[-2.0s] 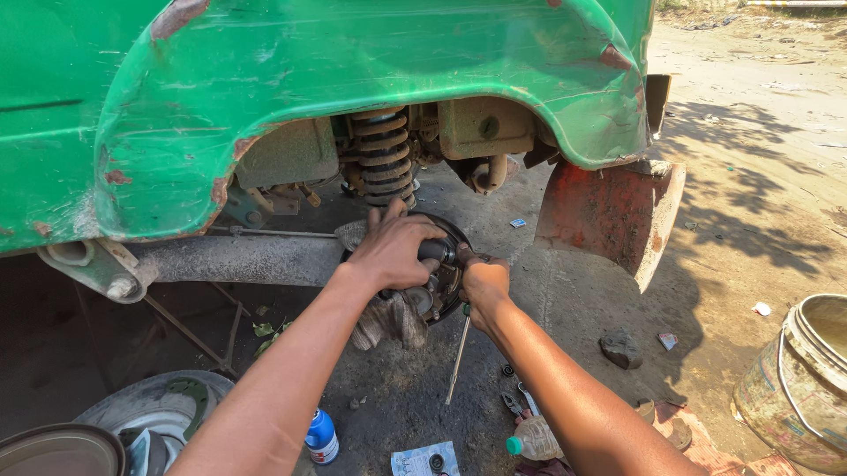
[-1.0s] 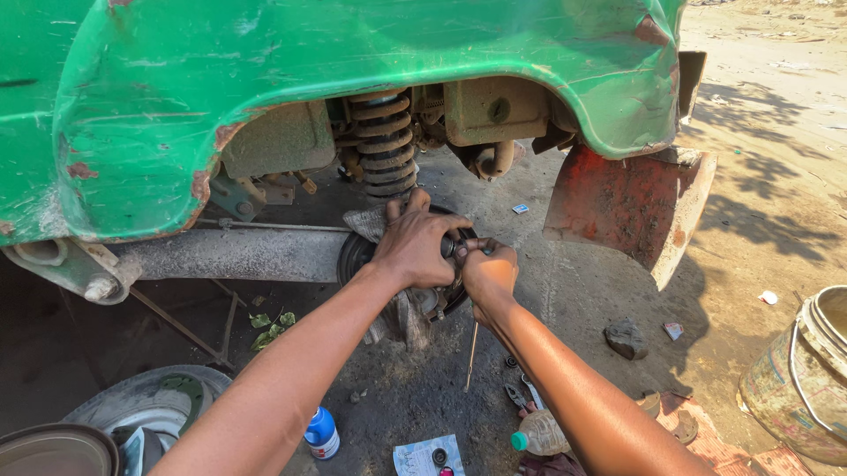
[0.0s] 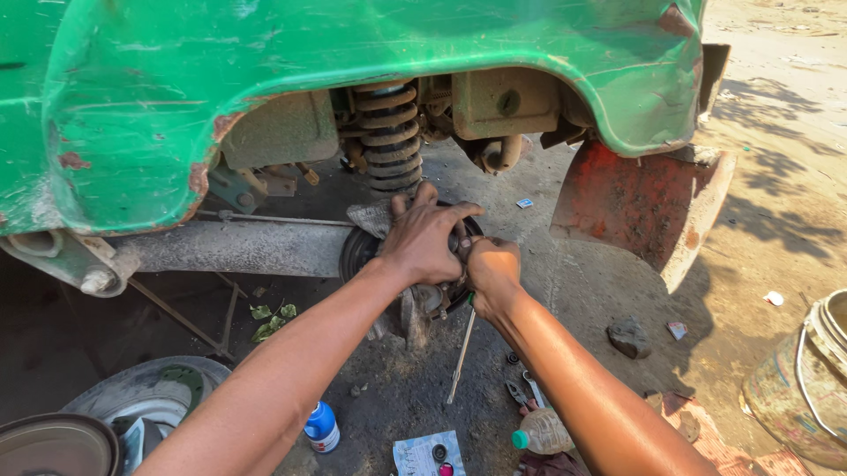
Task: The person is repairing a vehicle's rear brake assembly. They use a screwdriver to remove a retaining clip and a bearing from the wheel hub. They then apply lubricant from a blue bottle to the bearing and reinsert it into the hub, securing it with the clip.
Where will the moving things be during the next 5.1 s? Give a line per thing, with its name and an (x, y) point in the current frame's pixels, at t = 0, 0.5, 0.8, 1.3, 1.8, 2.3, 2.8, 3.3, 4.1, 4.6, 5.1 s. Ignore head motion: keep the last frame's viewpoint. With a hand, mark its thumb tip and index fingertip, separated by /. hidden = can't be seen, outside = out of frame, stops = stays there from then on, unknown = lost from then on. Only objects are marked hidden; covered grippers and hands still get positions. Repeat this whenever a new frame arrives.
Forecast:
green-handled screwdriver: (471, 321) (480, 323) (478, 320) (514, 322) (537, 346) (520, 315) (540, 287) (537, 268) (522, 273) (557, 266) (516, 258)
left hand: (446, 268)/(480, 212) (468, 263)/(482, 217) (472, 268)/(482, 223) (454, 266)/(478, 236) (452, 265)/(476, 245) (455, 265)/(473, 244) (452, 268)/(473, 245) (457, 270)/(475, 247) (463, 269)/(475, 248) (457, 266)/(475, 244) (445, 272)/(476, 229)
right hand: (473, 235)/(466, 239) (473, 239)/(464, 242) (471, 239)/(466, 243) (520, 266)/(522, 259) (556, 324)/(523, 333) (534, 297)/(505, 307) (542, 281)/(533, 268) (554, 263)/(546, 257) (537, 257)/(531, 255) (569, 254)/(563, 250) (533, 252)/(529, 243)

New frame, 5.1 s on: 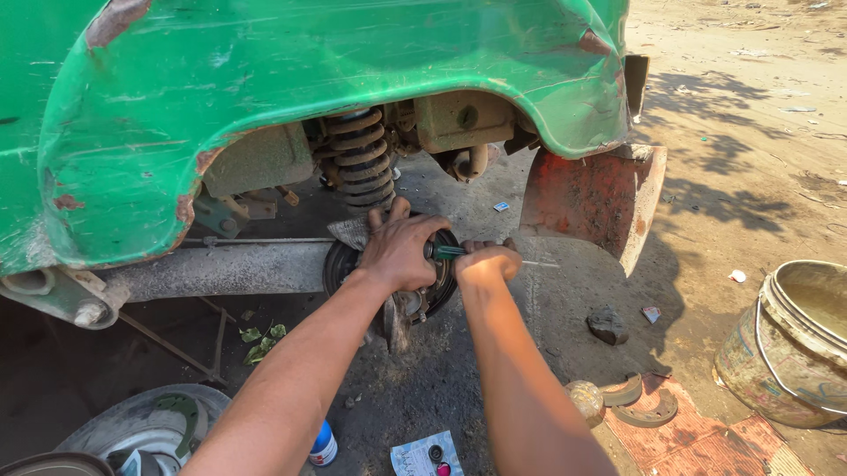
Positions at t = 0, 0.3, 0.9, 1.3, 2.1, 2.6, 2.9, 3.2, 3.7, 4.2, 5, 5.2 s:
green-handled screwdriver: (490, 257) (506, 262) (504, 293) (519, 289) (468, 255) (471, 253) (470, 257) (464, 251) (453, 267) (460, 282) stops
dirty grey rag: (394, 317) (394, 317) (397, 315) (384, 316) (376, 324) (383, 315) stops
left hand: (419, 273)/(445, 231) (421, 268)/(444, 228) (415, 254)/(407, 226) (361, 277)/(369, 254) (416, 249)/(434, 234) (421, 251)/(447, 244) (421, 249)/(438, 241) (412, 248)/(432, 247) (418, 258)/(426, 247) (432, 269)/(429, 247) (424, 276)/(426, 247) (424, 280)/(422, 246)
right hand: (505, 249)/(501, 241) (516, 250)/(513, 241) (504, 260)/(501, 271) (499, 268)/(504, 281) (437, 252)/(437, 254) (436, 257)/(437, 255) (434, 258)/(436, 257) (426, 258)/(434, 261) (428, 264)/(431, 260) (432, 270)/(430, 261) (440, 266)/(434, 260) (437, 264)/(432, 263)

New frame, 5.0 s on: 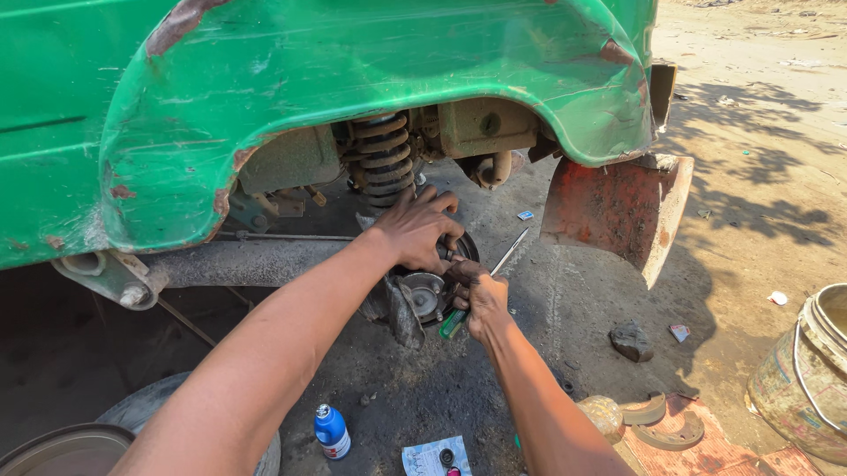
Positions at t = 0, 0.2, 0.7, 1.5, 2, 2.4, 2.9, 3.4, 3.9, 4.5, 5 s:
green-handled screwdriver: (483, 284) (479, 287) (477, 285) (468, 277) (470, 278) (481, 279) (512, 286) (506, 285) (513, 274) stops
left hand: (444, 278)/(447, 250) (444, 282)/(443, 249) (439, 281)/(453, 246) (430, 266)/(455, 247) (440, 279)/(464, 240) (432, 269)/(460, 240) (436, 266)/(462, 237) (434, 263)/(459, 241) (439, 274)/(461, 240) (430, 267)/(457, 242) (428, 267)/(459, 240)
right hand: (460, 269)/(454, 264) (457, 268)/(452, 267) (451, 267)/(451, 269) (450, 260)/(449, 270) (452, 258)/(451, 267) (452, 265)/(454, 275) (494, 269)/(497, 277) (478, 269)/(489, 273) (470, 263)/(494, 277) (479, 265)/(501, 283) (477, 263)/(500, 280)

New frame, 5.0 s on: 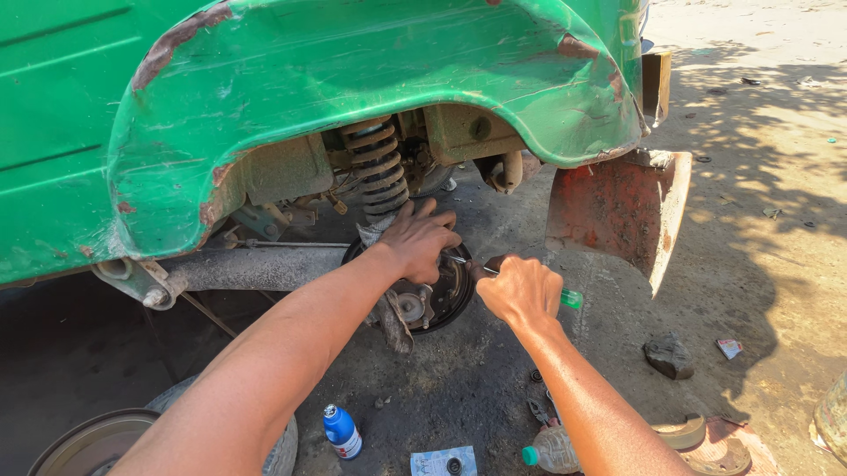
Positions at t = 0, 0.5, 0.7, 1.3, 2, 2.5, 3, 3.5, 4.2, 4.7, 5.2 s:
green-handled screwdriver: (511, 278) (526, 275) (516, 280) (513, 274) (516, 276) (530, 268) (517, 274) (508, 275) (529, 273) (504, 277) (517, 275)
right hand: (472, 269)/(498, 287) (489, 272)/(510, 280) (485, 276)/(501, 279) (468, 266)/(492, 271) (467, 263)/(499, 273) (492, 269)/(514, 282) (465, 265)/(504, 280) (463, 263)/(490, 267) (470, 261)/(502, 275) (451, 266)/(486, 271) (465, 263)/(495, 268)

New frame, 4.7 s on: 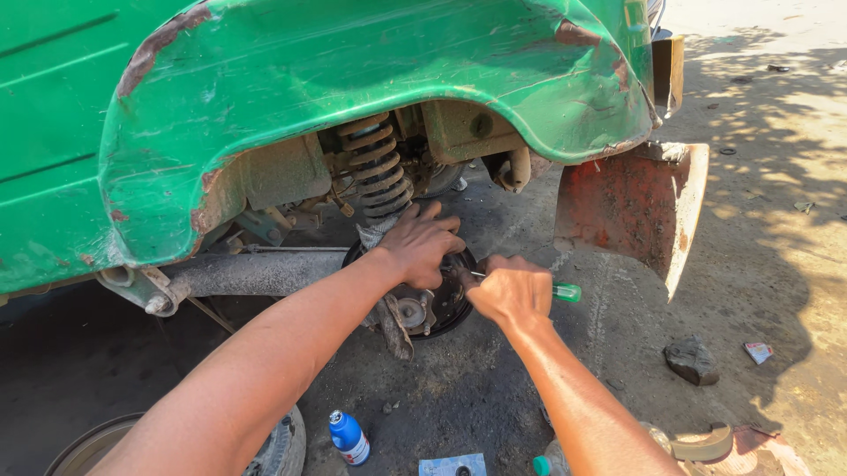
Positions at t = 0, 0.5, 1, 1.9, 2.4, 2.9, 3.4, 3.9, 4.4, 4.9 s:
green-handled screwdriver: (510, 282) (523, 279) (522, 276) (516, 277) (512, 280) (536, 301) (546, 291) (527, 280) (539, 274) (535, 254)
left hand: (426, 276)/(456, 253) (432, 278)/(460, 252) (437, 287)/(447, 254) (428, 285)/(429, 256) (427, 286)/(431, 256) (436, 285)/(435, 258) (433, 281)/(444, 257) (427, 280)/(439, 256) stops
right hand: (454, 271)/(492, 275) (468, 268)/(500, 272) (464, 268)/(496, 272) (463, 269)/(508, 286) (464, 271)/(499, 289) (541, 317)/(521, 282) (560, 308)/(544, 269) (593, 244)/(593, 237) (610, 268)/(595, 273) (616, 247)/(604, 247)

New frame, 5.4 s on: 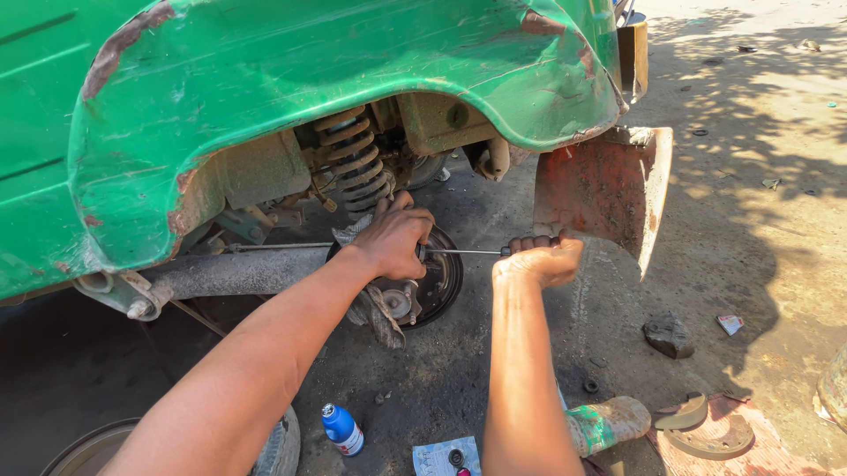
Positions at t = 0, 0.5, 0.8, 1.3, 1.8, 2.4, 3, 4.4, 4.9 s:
green-handled screwdriver: (496, 253) (526, 249) (508, 263) (498, 256) (496, 255) (501, 248) (502, 260) (500, 257) (514, 254)
left hand: (412, 273)/(417, 247) (408, 274)/(417, 251) (407, 273)/(416, 252) (406, 272)/(416, 252) (408, 271)/(415, 251) (409, 270)/(428, 245) (413, 267)/(429, 244) (420, 263)/(431, 235) (428, 264)/(431, 232)
right hand: (578, 238)/(571, 249) (597, 235)/(590, 258) (574, 248)/(564, 254) (571, 244)/(562, 262) (560, 243)/(555, 264) (576, 237)/(564, 235) (574, 238)/(565, 255) (569, 240)/(563, 265) (577, 238)/(574, 264)

